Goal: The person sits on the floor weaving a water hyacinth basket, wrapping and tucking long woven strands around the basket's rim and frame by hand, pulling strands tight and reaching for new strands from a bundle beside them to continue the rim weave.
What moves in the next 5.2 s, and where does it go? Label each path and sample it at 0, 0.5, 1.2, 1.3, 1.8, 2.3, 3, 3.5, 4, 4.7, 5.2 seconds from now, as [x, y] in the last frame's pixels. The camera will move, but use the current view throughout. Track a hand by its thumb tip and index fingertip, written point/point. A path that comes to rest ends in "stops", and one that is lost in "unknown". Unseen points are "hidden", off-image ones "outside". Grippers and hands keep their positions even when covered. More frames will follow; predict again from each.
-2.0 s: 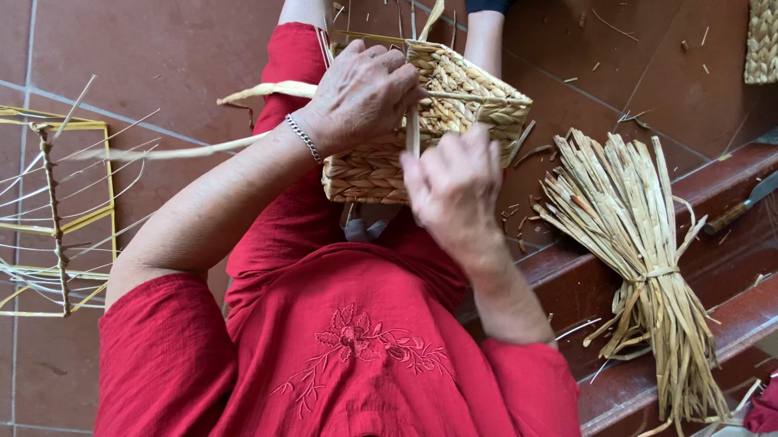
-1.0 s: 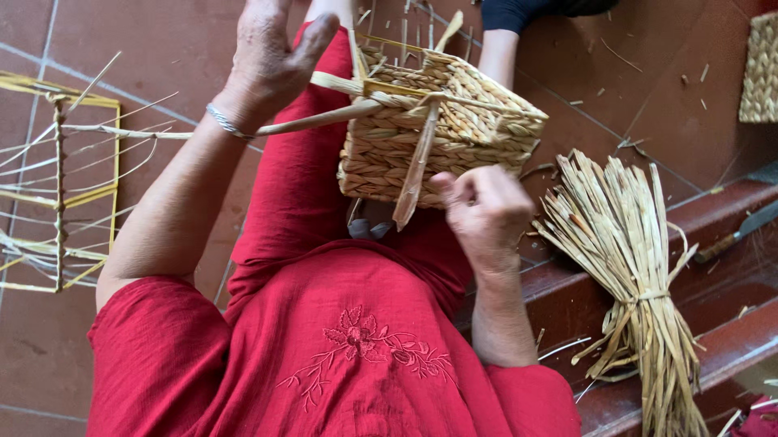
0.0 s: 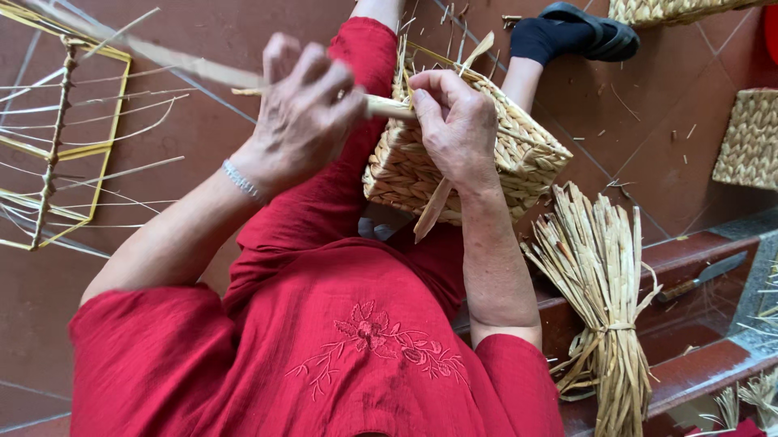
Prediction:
woven water hyacinth basket: [468, 146] [465, 177] [434, 123] [434, 116] [437, 102] [428, 100] [430, 95] [441, 93] [444, 97] [461, 104] [470, 111]
long hyacinth strand with kinked tip: [379, 107] [337, 116] [404, 167] [410, 157] [438, 167] [452, 214] [445, 196] [449, 209] [449, 216] [443, 192] [445, 192]
straight hyacinth strand: [207, 69] [384, 84] [462, 48] [505, 64] [484, 74] [515, 88] [543, 94] [510, 101] [429, 81] [458, 99] [452, 104]
left hand: [361, 112]/[352, 108] [318, 148]/[323, 130] [334, 88]/[314, 51] [326, 90]/[305, 46] [392, 93]/[409, 66] [522, 130]/[516, 119] [525, 124]/[515, 123] [514, 154]/[539, 135] [461, 114]/[472, 112] [482, 175]/[517, 146] [460, 159]/[479, 145]
right hand: [417, 96]/[417, 84] [424, 116]/[440, 119] [576, 121]/[605, 124] [573, 113]/[594, 115] [544, 130]/[546, 123] [550, 133]/[553, 131] [547, 130]/[550, 131] [540, 123]/[543, 119] [538, 130]/[546, 129] [547, 137]/[564, 133] [602, 254]/[610, 249]

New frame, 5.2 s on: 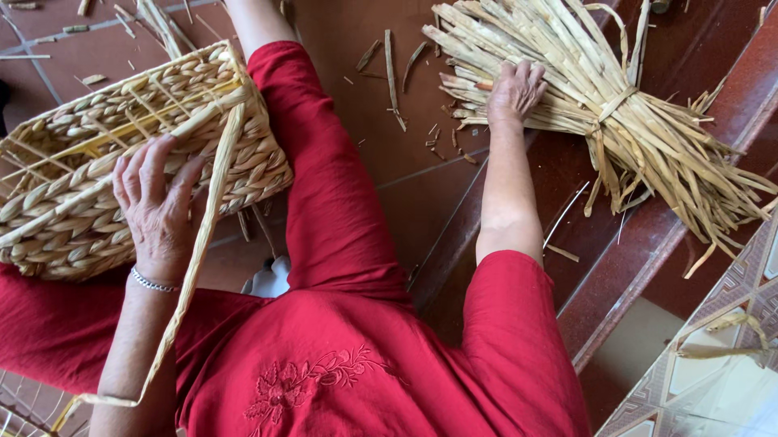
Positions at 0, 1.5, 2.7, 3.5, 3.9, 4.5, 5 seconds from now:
woven water hyacinth basket: [140, 158] [129, 159] [123, 175] [101, 165] [106, 166] [96, 172] [97, 170]
long hyacinth strand with kinked tip: [197, 255] [197, 255] [247, 241] [255, 219] [256, 217] [103, 211] [45, 119]
straight hyacinth strand: [109, 180] [99, 190] [103, 175] [59, 188] [64, 188] [41, 205] [48, 199]
long hyacinth strand with dark bent tail: hidden hidden hidden [18, 231] [24, 230] [1, 257] [18, 252]
loose dried hyacinth stalk: [517, 112] [436, 87] stops
left hand: [208, 187]/[198, 165] [184, 157]/[181, 148] unknown
right hand: [497, 68]/[499, 55] [411, 44]/[411, 38] [237, 95]/[225, 71] [235, 107]/[235, 102] [223, 76]/[224, 63] [218, 103]/[196, 95] [210, 87]/[194, 82]

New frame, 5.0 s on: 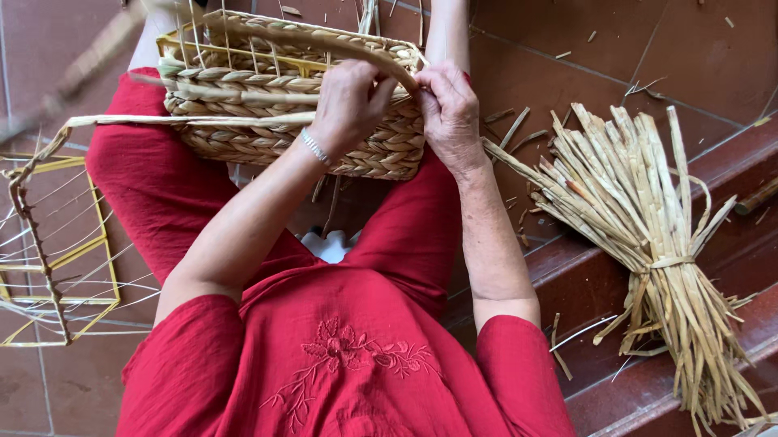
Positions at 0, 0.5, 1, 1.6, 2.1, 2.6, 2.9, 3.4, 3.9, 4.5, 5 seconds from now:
long hyacinth strand with kinked tip: [267, 34] [239, 137] [214, 133] [230, 91] [245, 122] [244, 128] [244, 173] [319, 132] [292, 146] [286, 141] [279, 146]
straight hyacinth strand: [249, 95] [245, 117] [321, 133] [233, 104] [235, 141] [236, 176] [265, 176] [307, 175] [305, 171] [296, 172] [295, 170]
long hyacinth strand with dark bent tail: [201, 120] [196, 130] [169, 128] [192, 116] [184, 74] [220, 86] [209, 73] [200, 126] [231, 97] [247, 84] [235, 85]
left hand: [395, 77]/[388, 74] [339, 96]/[357, 71] [313, 114]/[308, 112] [313, 126]/[314, 114] [356, 101]/[361, 70] [363, 97]/[362, 95] [367, 115]/[371, 104] [300, 106]/[293, 103] [237, 97]/[215, 99] [229, 89]/[201, 90] [231, 91]/[204, 94]
right hand: [420, 87]/[415, 77] [399, 93]/[398, 90] [398, 75]/[404, 82] [395, 92]/[384, 83] [397, 83]/[390, 76] [389, 79]/[385, 74] [375, 84]/[374, 82] [377, 78]/[383, 83] [390, 65]/[413, 46] [395, 91]/[395, 84] [370, 70]/[378, 64]

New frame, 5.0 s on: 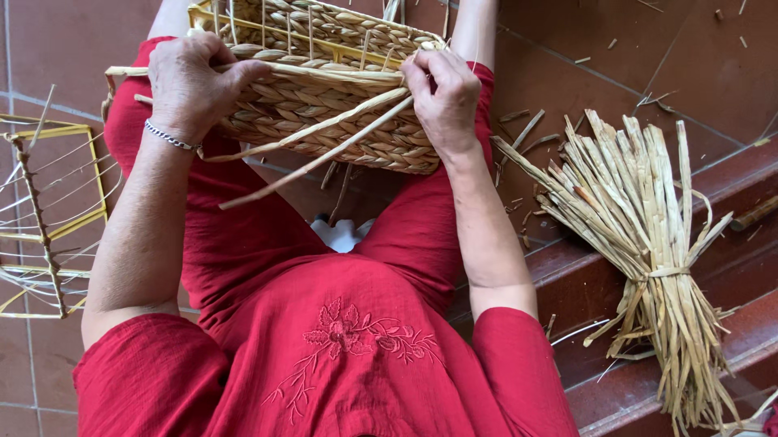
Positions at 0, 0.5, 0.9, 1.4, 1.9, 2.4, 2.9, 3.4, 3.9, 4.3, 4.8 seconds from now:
woven water hyacinth basket: [319, 85] [325, 90] [320, 88] [321, 81] [323, 82] [328, 85] [332, 87] [331, 83] [334, 88] [328, 84] [323, 76]
long hyacinth strand with kinked tip: [304, 134] [344, 111] [231, 135] [331, 21] [291, 29] [345, 63] [326, 75] [303, 91] [322, 96] [310, 89] [257, 60]
straight hyacinth strand: [322, 160] [334, 150] [338, 87] [344, 33] [317, 37] [315, 62] [313, 83] [311, 103] [324, 108] [317, 94] [271, 65]
long hyacinth strand with dark bent tail: [267, 68] [235, 71] [223, 68] [231, 63] [248, 83] [216, 76] [209, 60] [263, 81] [205, 107] [200, 94] [218, 58]
left hand: [260, 73]/[230, 74] [323, 114]/[300, 94] [316, 98]/[323, 87] [376, 74]/[386, 50] [376, 103]/[375, 101] [326, 67]/[317, 58] [297, 75]/[298, 64] [251, 97]/[233, 83] [275, 123]/[279, 101] [291, 97]/[282, 89] [359, 64]/[358, 31]
right hand: [408, 64]/[417, 60] [402, 59]/[395, 56] [395, 95]/[389, 70] [406, 74]/[400, 64] [395, 69]/[396, 61] [380, 75]/[390, 74] [387, 68]/[396, 71] [381, 60]/[396, 53] [387, 62]/[379, 60] [381, 90]/[373, 67] [387, 66]/[381, 57]

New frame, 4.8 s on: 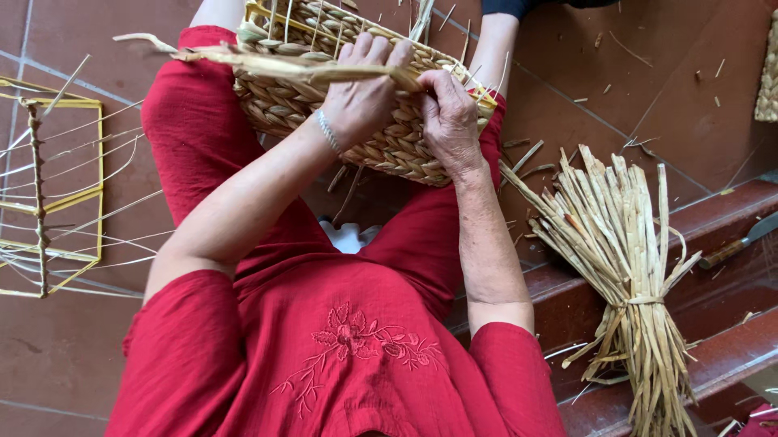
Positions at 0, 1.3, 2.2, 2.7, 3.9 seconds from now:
long hyacinth strand with kinked tip: [304, 70] [358, 113] [348, 112] [374, 80] [404, 66]
straight hyacinth strand: [316, 76] [340, 152] [354, 117] hidden hidden
long hyacinth strand with dark bent tail: [261, 63] [244, 80] [251, 64] [234, 67] [275, 73]
left hand: [396, 85]/[400, 56] [326, 83]/[305, 81] [330, 133]/[319, 113] [342, 64]/[342, 49] [327, 56]/[341, 54]
right hand: [424, 91]/[421, 82] [407, 74]/[415, 78] [396, 111]/[386, 84] [386, 119]/[387, 107] [385, 139]/[381, 125]

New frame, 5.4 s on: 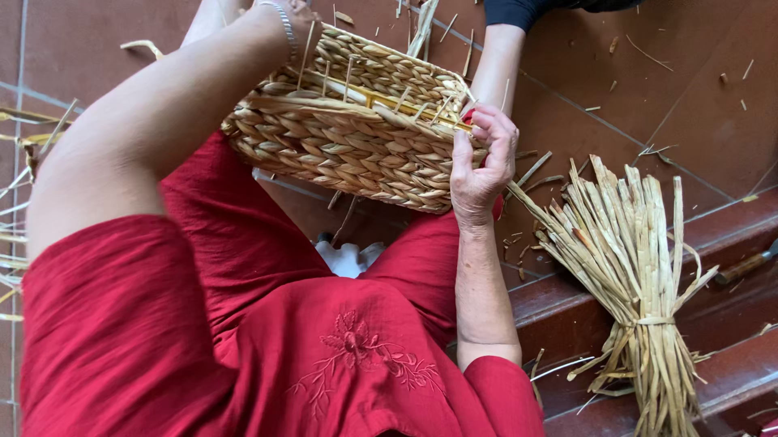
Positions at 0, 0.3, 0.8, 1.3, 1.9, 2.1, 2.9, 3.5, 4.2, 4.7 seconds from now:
woven water hyacinth basket: [353, 119] [355, 123] [353, 119] [348, 124] [344, 127] [345, 128] [352, 121] [376, 121] stops
long hyacinth strand with kinked tip: [346, 91] hidden hidden hidden hidden [358, 91] [315, 122] [327, 133] [319, 140] [319, 129]
long hyacinth strand with dark bent tail: [286, 103] [286, 103] [286, 103] [286, 103] [286, 103] [286, 103] [265, 102] [246, 117] [297, 119] [305, 120]
left hand: [338, 71]/[334, 50] [368, 86]/[357, 81] [338, 78]/[328, 76] [299, 99]/[314, 81] [308, 84]/[312, 83] [352, 79]/[357, 86] [278, 104]/[249, 104] [269, 119]/[250, 122] [241, 160]/[236, 145] [297, 160]/[303, 140]
right hand: [463, 130]/[475, 118] [414, 127]/[430, 87] [397, 120]/[399, 84] [467, 136]/[485, 111] [427, 140]/[433, 116] [430, 137]/[434, 118] [457, 125]/[477, 113] [491, 108]/[498, 101] [415, 111]/[414, 105] [379, 125]/[370, 106]

